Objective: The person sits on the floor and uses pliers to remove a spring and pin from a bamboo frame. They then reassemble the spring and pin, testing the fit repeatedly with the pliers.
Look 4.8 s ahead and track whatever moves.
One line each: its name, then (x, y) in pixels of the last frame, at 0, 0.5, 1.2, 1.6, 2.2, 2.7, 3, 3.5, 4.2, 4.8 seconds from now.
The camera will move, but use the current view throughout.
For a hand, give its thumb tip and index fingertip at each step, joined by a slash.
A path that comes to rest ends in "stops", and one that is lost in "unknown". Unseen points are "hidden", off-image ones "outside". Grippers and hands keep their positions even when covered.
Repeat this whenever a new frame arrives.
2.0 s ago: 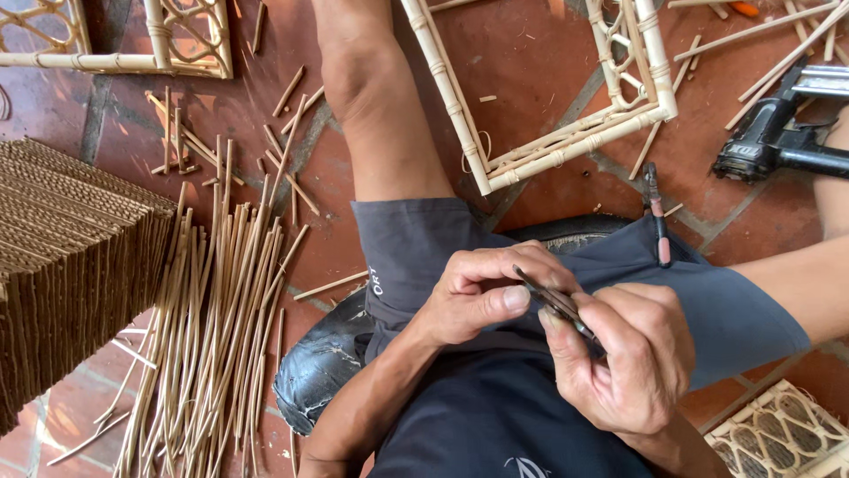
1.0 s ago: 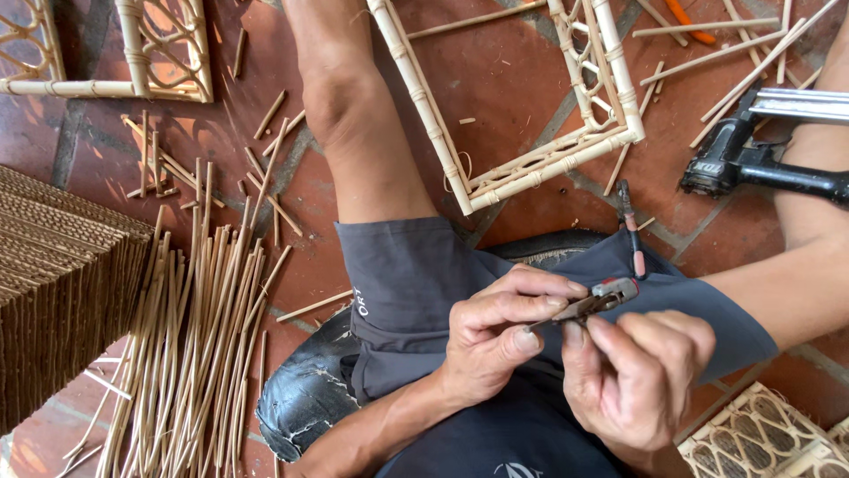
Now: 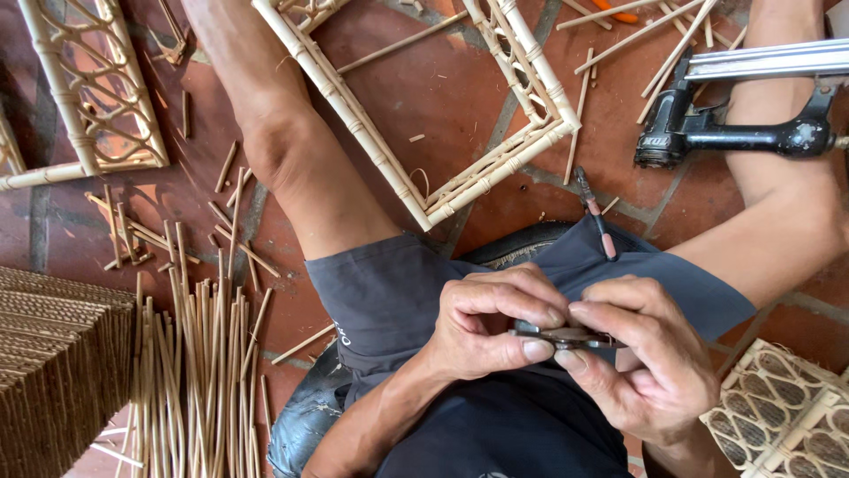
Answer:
red-handled pruning shear half with hooked jaw and spring: (584, 340) (570, 370) (561, 337) (540, 276) (447, 278) (337, 277) (361, 270) (363, 269) stops
red-handled pruning shear half with cutting blade: (554, 335) (549, 340) (548, 304) (536, 266) (460, 270) (329, 311) (324, 269) (311, 288) (291, 248) (295, 279)
small dark metal pivot bolt: hidden hidden hidden hidden hidden (505, 314) (519, 311) (512, 310) (504, 285) (508, 280)
left hand: (545, 352)/(553, 320) (532, 364)/(546, 339) (526, 317)/(536, 323) (525, 296)/(532, 273) (460, 293)/(464, 276) (314, 284)/(325, 277) (330, 278)/(330, 279) (330, 277)/(298, 261) (306, 230)/(275, 221) (497, 295)/(500, 268)
right hand: (561, 339)/(587, 301) (564, 380)/(586, 342) (568, 346)/(587, 321) (541, 286)/(560, 273) (470, 279)/(483, 269) (510, 321)/(503, 295) (542, 313)/(515, 293) (534, 316)/(512, 291) (523, 288)/(503, 267) (521, 271)/(523, 255)

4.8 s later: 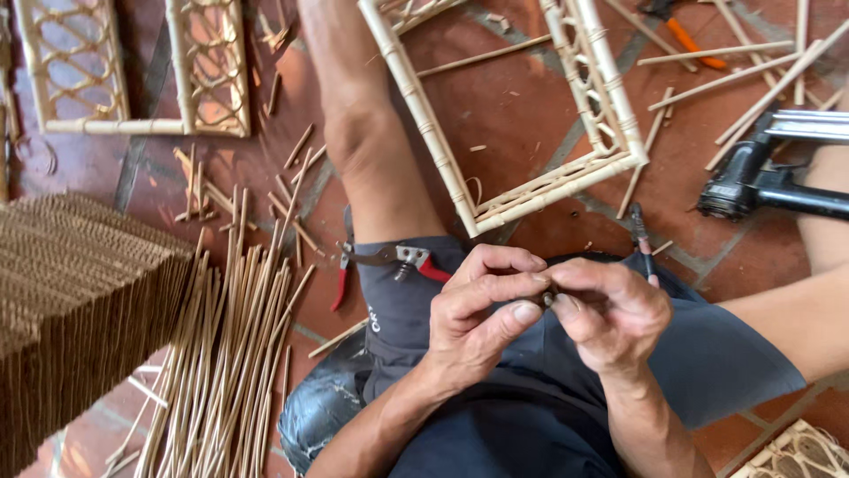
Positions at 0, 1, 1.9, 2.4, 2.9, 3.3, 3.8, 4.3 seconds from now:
small dark metal pivot bolt: (549, 297) (619, 294) (656, 306) (658, 313) (659, 325) (637, 321) (627, 325) (617, 335)
left hand: (537, 308)/(545, 283) (591, 304)/(596, 283) (624, 320)/(642, 304) (615, 326)/(641, 309) (623, 339)/(641, 314) (616, 329)/(632, 307) (605, 332)/(621, 315) (598, 349)/(609, 323)
right hand: (562, 292)/(568, 276) (621, 292)/(644, 277) (648, 298)/(683, 290) (655, 310)/(680, 298) (653, 327)/(679, 305) (640, 307)/(665, 301) (625, 324)/(656, 312) (621, 336)/(644, 323)

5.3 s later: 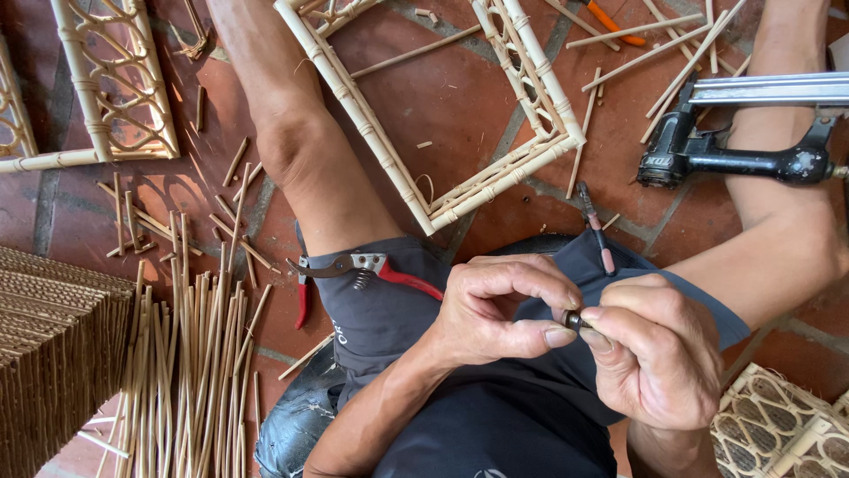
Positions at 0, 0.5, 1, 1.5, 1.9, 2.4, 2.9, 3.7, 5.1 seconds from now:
small dark metal pivot bolt: (576, 320) (582, 320) (580, 305) (575, 306) (615, 303) (579, 303) (573, 292) (573, 293) (586, 300)
left hand: (568, 338)/(565, 312) (568, 337)/(576, 306) (571, 328)/(568, 301) (558, 302)/(570, 285) (551, 277)/(561, 264) (544, 284)/(561, 273) (546, 281)/(565, 277) (546, 294)/(563, 275) (563, 310)/(567, 294)
right hand: (574, 322)/(597, 303) (588, 319)/(608, 298) (589, 310)/(604, 291) (571, 311)/(593, 289) (603, 301)/(630, 289) (579, 312)/(601, 288) (574, 297)/(595, 279) (571, 284)/(598, 271) (575, 307)/(599, 278)

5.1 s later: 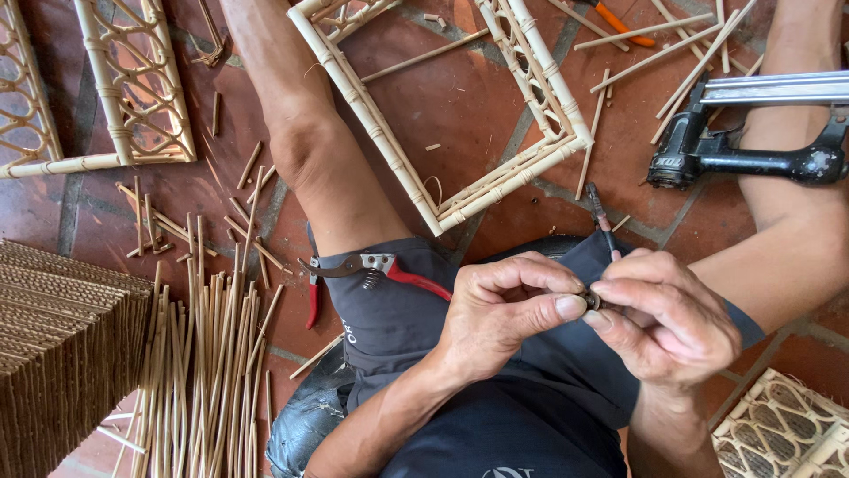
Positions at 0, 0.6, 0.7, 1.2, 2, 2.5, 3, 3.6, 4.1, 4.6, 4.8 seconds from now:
small dark metal pivot bolt: (593, 300) (582, 308) (584, 311) (605, 308) (617, 312) (591, 308) (572, 302) (562, 299) (509, 299) (466, 284) (460, 268)
left hand: (570, 310)/(574, 294) (556, 302)/(565, 290) (558, 305)/(565, 293) (560, 314)/(585, 295) (560, 334)/(597, 311) (572, 312)/(586, 293) (557, 291)/(576, 289) (545, 289)/(557, 295) (496, 294)/(500, 298) (436, 316)/(436, 299) (316, 282)/(313, 273)
right hand: (582, 306)/(607, 278) (568, 307)/(594, 290) (564, 315)/(600, 292) (586, 299)/(624, 285) (604, 312)/(635, 295) (587, 302)/(610, 288) (580, 306)/(604, 287) (560, 311)/(577, 281) (511, 317)/(514, 288) (468, 296)/(479, 279) (457, 279)/(467, 266)

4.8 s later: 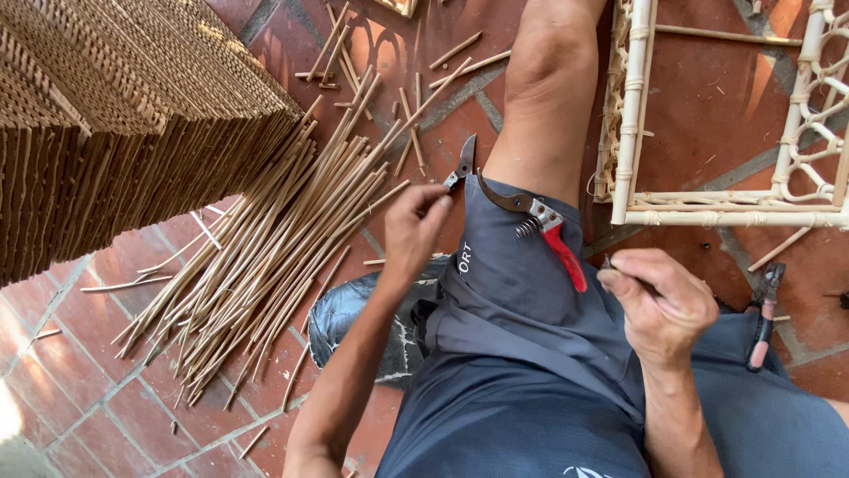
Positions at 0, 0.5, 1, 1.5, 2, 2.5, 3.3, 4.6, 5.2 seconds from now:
red-handled pruning shear half with hooked jaw and spring: (545, 216) (544, 217) (540, 220) (536, 226) (610, 242) (729, 299) (750, 328) (766, 316) (790, 337)
red-handled pruning shear half with cutting blade: (452, 179) (454, 179) (450, 182) (440, 191) (495, 234) (614, 270) (652, 305) (666, 307) (737, 328)
left hand: (451, 196)/(449, 187) (462, 177)/(446, 161) (465, 182)/(455, 159) (456, 201)/(454, 179) (487, 213)/(510, 207) (614, 245)/(644, 237) (655, 259)/(672, 290) (673, 287)/(691, 290) (700, 342)/(728, 317)
right hand: (599, 274)/(617, 267) (538, 302)/(545, 289) (512, 312)/(517, 303) (490, 311)/(495, 303) (537, 327)/(547, 318) (624, 384)/(628, 364) (664, 417)/(670, 393) (695, 378)/(725, 380) (731, 362)/(757, 353)

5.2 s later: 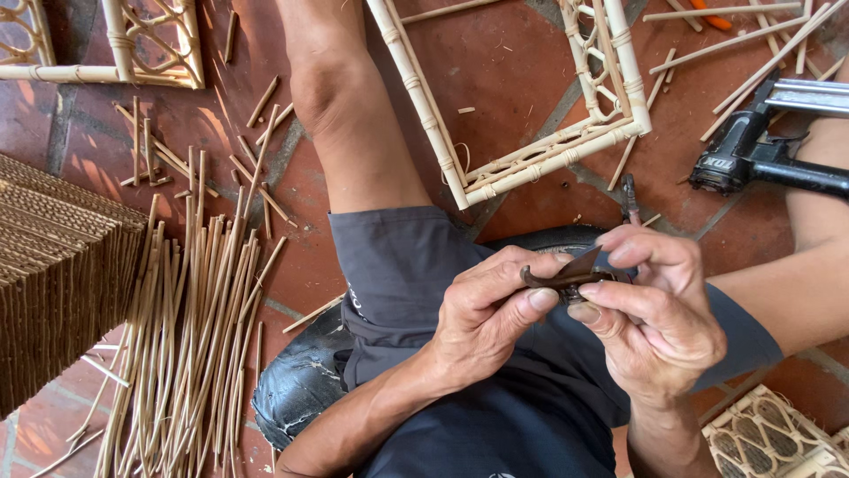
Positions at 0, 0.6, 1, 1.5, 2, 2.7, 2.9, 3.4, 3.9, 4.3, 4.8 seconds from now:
red-handled pruning shear half with hooked jaw and spring: (580, 281) (560, 287) (595, 306) (571, 289) (602, 300) (635, 305) (632, 300) (629, 313) (639, 377) (636, 359) (628, 355)
red-handled pruning shear half with cutting blade: (570, 274) (509, 272) (540, 306) (514, 294) (529, 305) (556, 339) (559, 330) (564, 336) (566, 361) (555, 342) (551, 346)
left hand: (552, 297)/(564, 265) (539, 295)/(546, 278) (557, 322)/(564, 299) (544, 306)/(549, 289) (560, 315)/(569, 297) (583, 347)/(585, 323) (581, 339)/(583, 317) (581, 347)/(585, 326) (586, 375)/(595, 357) (566, 355)/(582, 340) (561, 354)/(580, 337)
right hand: (573, 310)/(589, 292) (560, 313)/(585, 290) (576, 327)/(608, 293) (579, 311)/(586, 280) (594, 318)/(622, 288) (603, 325)/(623, 336) (607, 304)/(630, 314) (598, 324)/(625, 326) (623, 373)/(682, 347) (607, 360)/(647, 376) (590, 351)/(622, 365)

